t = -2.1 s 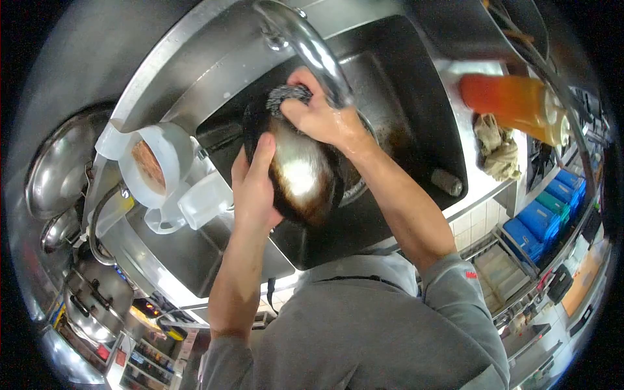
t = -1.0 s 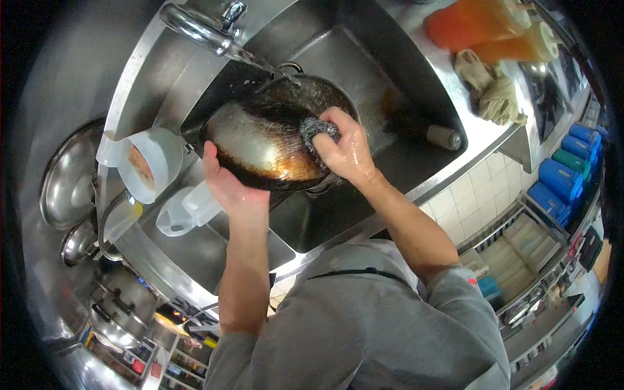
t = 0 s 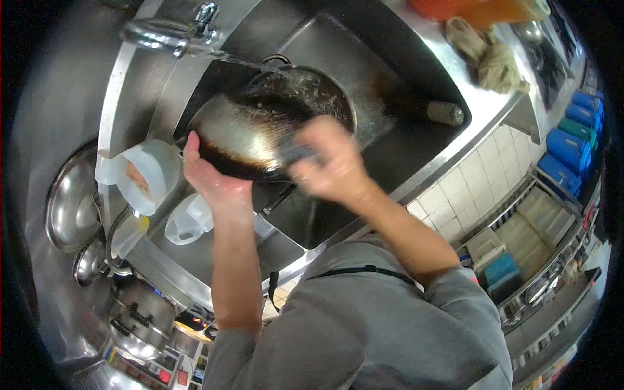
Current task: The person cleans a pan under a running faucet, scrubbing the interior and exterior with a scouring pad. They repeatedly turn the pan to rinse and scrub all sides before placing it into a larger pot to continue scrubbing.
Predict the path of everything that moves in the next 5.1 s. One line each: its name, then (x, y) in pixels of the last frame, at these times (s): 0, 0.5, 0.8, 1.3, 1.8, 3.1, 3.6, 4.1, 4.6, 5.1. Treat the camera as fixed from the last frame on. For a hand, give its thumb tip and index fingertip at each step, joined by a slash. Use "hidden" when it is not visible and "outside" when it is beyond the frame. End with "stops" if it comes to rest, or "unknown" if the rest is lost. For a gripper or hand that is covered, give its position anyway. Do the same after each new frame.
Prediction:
scorched metal pan: (249, 136) (247, 138) (251, 140) (220, 116) (251, 129) (236, 176) (233, 185) (229, 194) (226, 195) (234, 180)
steel wool scouring pad: (296, 151) (278, 119) (308, 120) (232, 149) (302, 142) (232, 56) (134, 170) (160, 177) (126, 196) (205, 144)
left hand: (195, 131)/(210, 111) (191, 142)/(208, 122) (189, 140)/(207, 118) (196, 125)/(213, 106) (192, 118)/(210, 100) (200, 208)/(191, 198) (224, 219)/(214, 212) (234, 226)/(222, 215) (221, 203)/(197, 201) (252, 198)/(201, 200)
right hand: (306, 154)/(306, 138) (274, 134)/(272, 118) (298, 127)/(296, 113) (256, 150)/(254, 129) (303, 150)/(304, 136) (225, 57)/(237, 40) (131, 174)/(125, 151) (150, 186)/(146, 179) (136, 202)/(124, 191) (206, 163)/(203, 151)

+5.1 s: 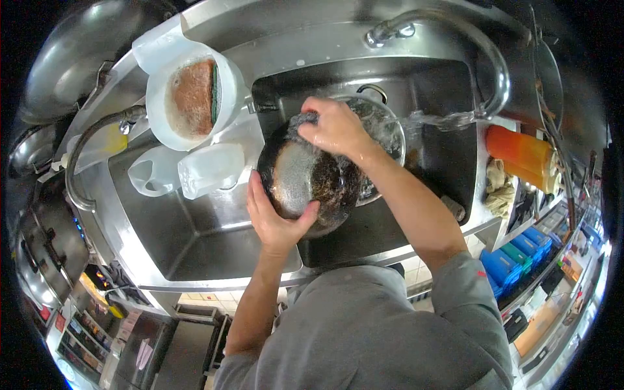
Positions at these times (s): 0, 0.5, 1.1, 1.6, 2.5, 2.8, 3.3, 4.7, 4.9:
scorched metal pan: (310, 177) (314, 180) (323, 163) (335, 158) (341, 171) (340, 151) (340, 178) (345, 174) (347, 167)
steel wool scouring pad: (304, 122) (286, 127) (328, 109) (356, 131) (280, 111) (366, 115) (290, 127) (346, 124) (340, 120)
left hand: (312, 203)/(255, 174) (312, 201)/(258, 170) (320, 193)/(265, 159) (307, 155)/(301, 128) (309, 153)/(302, 127) (316, 158)/(292, 127) (326, 166)/(283, 126) (329, 164)/(306, 128) (328, 163)/(306, 127)
right hand: (292, 141)/(293, 125) (294, 133)/(293, 120) (318, 119)/(319, 107) (348, 131)/(353, 122) (312, 116)/(308, 102) (354, 114)/(353, 103) (309, 128)/(303, 117) (357, 131)/(353, 120) (364, 132)/(362, 125)

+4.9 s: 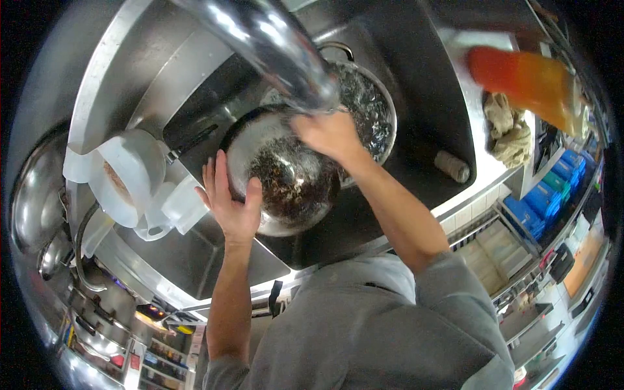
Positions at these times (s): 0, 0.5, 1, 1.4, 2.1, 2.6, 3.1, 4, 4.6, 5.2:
scorched metal pan: (281, 174) (283, 180) (286, 179) (288, 180) (285, 179) (285, 192) (278, 135) (308, 160) (306, 160) (287, 173)
steel wool scouring pad: (250, 129) (234, 124) hidden hidden (340, 140) (348, 141) (350, 103) (364, 127) (360, 168) (335, 100)
left hand: (257, 180)/(220, 153) (257, 180)/(222, 153) (258, 181)/(223, 155) (259, 183)/(224, 154) (243, 188)/(211, 170) (262, 241)/(256, 230) (204, 158)/(206, 149) (257, 160)/(267, 142) (251, 161)/(257, 141) (273, 193)/(249, 159)
right hand: (288, 125)/(291, 113) (251, 124)/(251, 102) (287, 112)/(286, 104) (261, 126)/(260, 114) (337, 138)/(340, 125) (347, 141)/(349, 130) (348, 108)/(349, 102) (364, 145)/(366, 131) (360, 164)/(359, 153) (328, 104)/(337, 91)

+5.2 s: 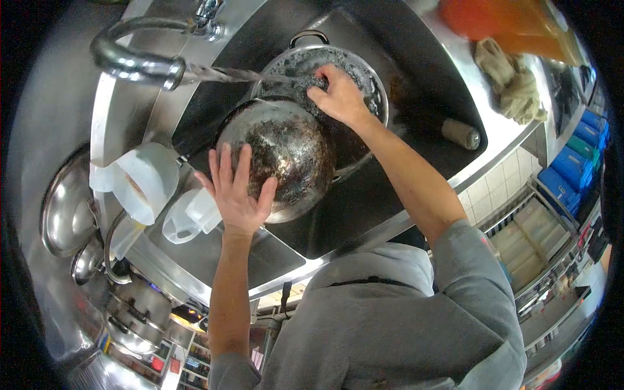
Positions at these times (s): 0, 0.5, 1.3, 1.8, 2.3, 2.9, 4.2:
scorched metal pan: (276, 159) (274, 152) (270, 145) (274, 140) (275, 133) (277, 153) (285, 162)
steel wool scouring pad: (320, 86) (306, 95) (329, 114) (303, 80) (318, 98) (328, 117) (344, 159)
left hand: (266, 180)/(239, 151) (267, 174)/(246, 145) (263, 172)/(244, 143) (265, 171)/(243, 140) (264, 167)/(243, 136) (273, 177)/(245, 152) (287, 176)/(267, 143)
right hand: (313, 90)/(322, 76) (307, 98)/(311, 87) (319, 115)/(326, 107) (302, 92)/(308, 84) (312, 106)/(316, 98) (323, 120)/(332, 110) (341, 153)/(347, 141)

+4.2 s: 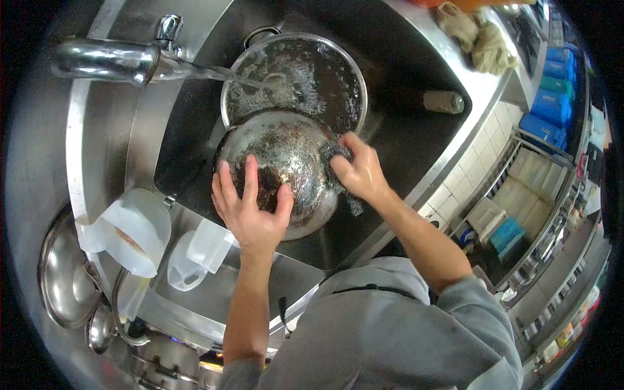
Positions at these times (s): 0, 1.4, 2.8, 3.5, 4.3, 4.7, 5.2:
scorched metal pan: (278, 174) (276, 171) (272, 169) (255, 163) (255, 161) (252, 167) (252, 167)
steel wool scouring pad: (337, 156) (319, 113) (312, 122) (213, 85) (125, 271) (111, 278) (88, 291)
left hand: (284, 189)/(254, 158) (278, 181)/(249, 153) (278, 176)/(249, 147) (219, 167)/(202, 146) (246, 216)/(194, 199) (224, 261)/(210, 255) (197, 266)/(205, 259)
right hand: (333, 150)/(335, 138) (326, 123)/(333, 114) (301, 124)/(306, 112) (209, 84)/(222, 54) (128, 269)/(113, 264) (142, 235)/(131, 229) (96, 294)/(80, 287)

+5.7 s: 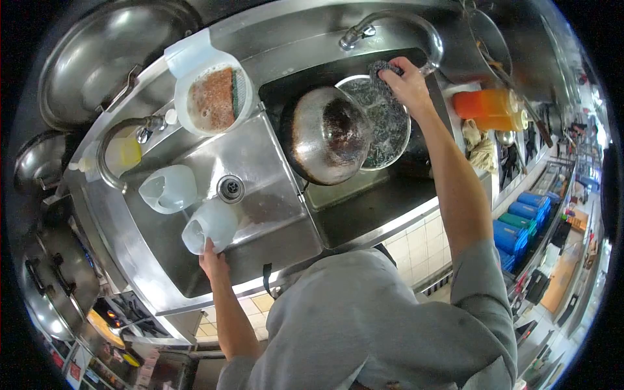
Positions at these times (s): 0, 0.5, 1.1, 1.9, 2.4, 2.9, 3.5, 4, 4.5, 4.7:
scorched metal pan: (327, 136) (323, 123) (322, 126) (321, 125) (325, 136) (316, 140) (324, 131) (322, 127) (326, 124) (321, 127)
steel wool scouring pad: (384, 74) (341, 135) (333, 122) (334, 111) (326, 90) (322, 94) (368, 103) (339, 132) (316, 138) (371, 134)
left hand: (208, 238)/(206, 236) (330, 170)/(302, 120) (332, 166)/(305, 110) (333, 165)/(302, 109) (334, 164)/(302, 109) (335, 163)/(305, 107) (335, 157)/(307, 108) (310, 120)/(306, 100) (310, 113)/(307, 94) (311, 113)/(307, 93)
right hand: (379, 75)/(387, 67) (335, 140)/(341, 126) (328, 113)/(333, 102) (328, 108)/(333, 99) (321, 100)/(327, 91) (332, 102)/(335, 90) (356, 106)/(361, 99) (335, 137)/(344, 129) (319, 147)/(326, 135) (357, 134)/(365, 127)

